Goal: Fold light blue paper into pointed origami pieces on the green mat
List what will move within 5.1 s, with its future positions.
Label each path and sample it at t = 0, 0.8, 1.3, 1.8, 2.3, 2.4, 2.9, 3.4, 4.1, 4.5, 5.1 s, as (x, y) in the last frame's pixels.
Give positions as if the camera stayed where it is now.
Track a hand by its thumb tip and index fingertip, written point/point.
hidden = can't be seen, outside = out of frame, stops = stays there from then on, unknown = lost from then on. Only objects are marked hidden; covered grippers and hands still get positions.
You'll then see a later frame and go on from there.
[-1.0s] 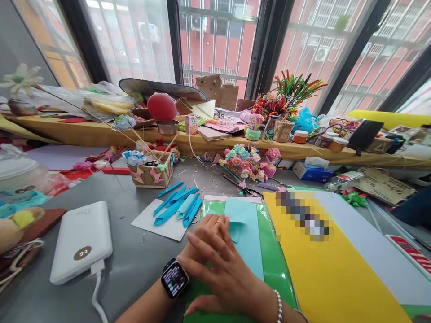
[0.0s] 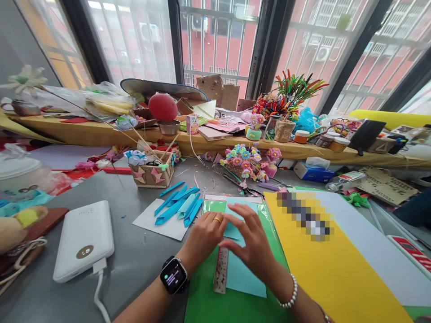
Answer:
light blue paper piece: (230, 221) (231, 219) (234, 227) (233, 236) (223, 214) (223, 216) (230, 217) (231, 219) stops
left hand: (221, 226)/(227, 222) (224, 210)/(226, 213) (229, 226)/(228, 230) (235, 231)/(232, 238) (228, 217)/(230, 213) (229, 217)/(230, 212) (227, 215)/(227, 215) (228, 217)/(231, 210) (228, 221)/(232, 215) (227, 214)/(231, 217) (231, 222)/(231, 219)
right hand: (220, 246)/(222, 217) (242, 213)/(241, 220) (238, 219)/(243, 227) (238, 218)/(237, 229) (231, 228)/(234, 233) (235, 220)/(235, 228) (239, 217)/(239, 226) (242, 216)/(235, 212) (242, 218)/(235, 213) (241, 218)/(233, 216) (237, 219)/(234, 220)

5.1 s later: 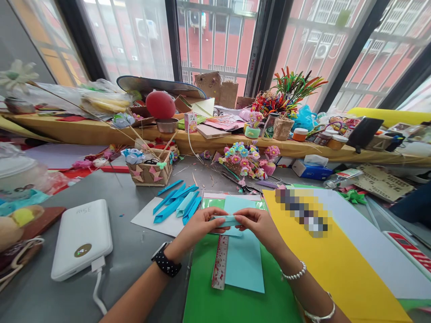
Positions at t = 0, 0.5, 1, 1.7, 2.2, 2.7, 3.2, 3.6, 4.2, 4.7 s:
left hand: (229, 220)/(229, 217) (229, 218)/(226, 216) (229, 218)/(227, 218) (229, 216)/(227, 218) (230, 221)/(233, 221) (227, 215)/(229, 218) (224, 210)/(224, 213) (227, 218)/(227, 219) stops

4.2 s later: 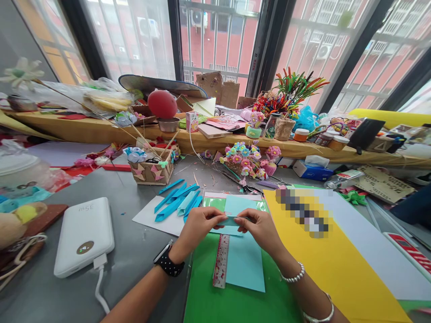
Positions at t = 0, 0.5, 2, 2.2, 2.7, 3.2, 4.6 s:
light blue paper piece: (230, 221) (231, 221) (229, 217) (227, 216) (230, 214) (230, 213) (230, 210)
left hand: (228, 217)/(228, 221) (230, 220)/(230, 220) (229, 220)/(229, 217) (228, 220)/(230, 215) (227, 214)/(226, 202) (226, 212)/(224, 211) (223, 208)/(222, 211)

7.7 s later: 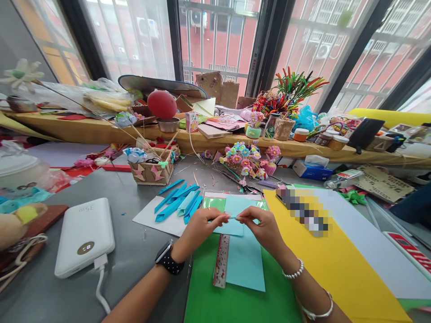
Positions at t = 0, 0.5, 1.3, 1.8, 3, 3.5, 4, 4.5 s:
light blue paper piece: (232, 218) (220, 205) hidden hidden (181, 192) stops
light blue paper piece: (227, 228) (227, 228) (228, 222) (228, 214) (226, 211) (240, 236) (241, 239) (242, 239)
left hand: (229, 217)/(231, 223) (217, 208)/(218, 205) (218, 214)/(216, 200) (216, 207)/(213, 203) (222, 206)/(223, 210) (235, 223)/(232, 235) (237, 224)/(234, 238) (237, 225)/(235, 241)
right hand: (238, 218)/(238, 222) (243, 211)/(239, 204) (234, 227)/(238, 219) (236, 217)/(240, 202) (242, 224)/(226, 209) (235, 216)/(234, 217) (235, 214)/(236, 224) (236, 214)/(238, 225)

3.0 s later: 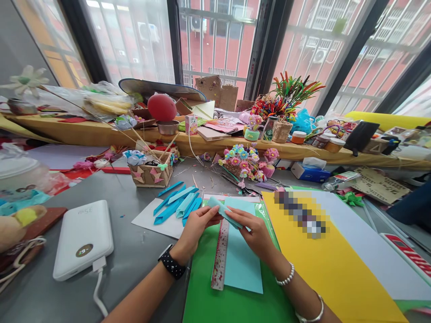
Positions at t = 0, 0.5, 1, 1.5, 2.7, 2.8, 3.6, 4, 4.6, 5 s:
light blue paper piece: (224, 213) (238, 237) (239, 240) (240, 240) (240, 241) (240, 241) (234, 228) (229, 233) (228, 227) (221, 216)
left hand: (221, 208)/(222, 212) (234, 225)/(230, 237) (236, 226)/(233, 239) (236, 227)/(234, 242) (235, 228)/(231, 238) (234, 227)/(230, 236) (228, 218)/(225, 228) (228, 226)/(229, 227) (224, 224)/(227, 223) (218, 215)/(218, 220)
right hand: (241, 225)/(224, 211) (233, 218)/(232, 219) (233, 216)/(235, 226) (234, 216)/(237, 227) (232, 218)/(236, 228) (232, 218)/(235, 226) (230, 221)/(234, 227) (227, 230)/(229, 235) (232, 224)/(230, 227) (244, 211)/(241, 213)

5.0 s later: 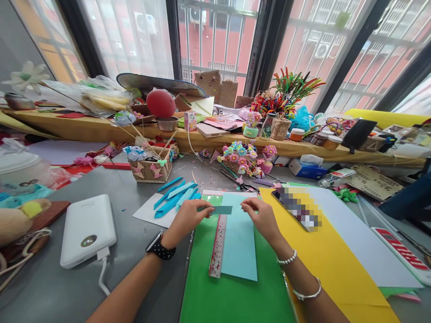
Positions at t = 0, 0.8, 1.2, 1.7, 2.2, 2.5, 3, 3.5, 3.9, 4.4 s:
light blue paper piece: (219, 210) (232, 206) (225, 218) (229, 215) (229, 208) (227, 211) (226, 213) (232, 205) (228, 209) (226, 210)
left hand: (216, 209)/(216, 214) (204, 196)/(207, 197) (221, 218)/(223, 221) (219, 217)/(221, 218) (209, 201)/(212, 199) (218, 214)/(222, 213) (218, 216)/(224, 215) (209, 203)/(215, 196) (217, 213)/(222, 213) (213, 208)/(218, 209)
right hand: (241, 206)/(238, 207) (242, 206)/(239, 209) (230, 217)/(226, 220) (233, 213)/(230, 211) (238, 209)/(235, 212) (236, 210)/(233, 212) (232, 213)/(230, 216) (239, 208)/(235, 210) (239, 208)/(234, 209) (236, 209)/(235, 214)

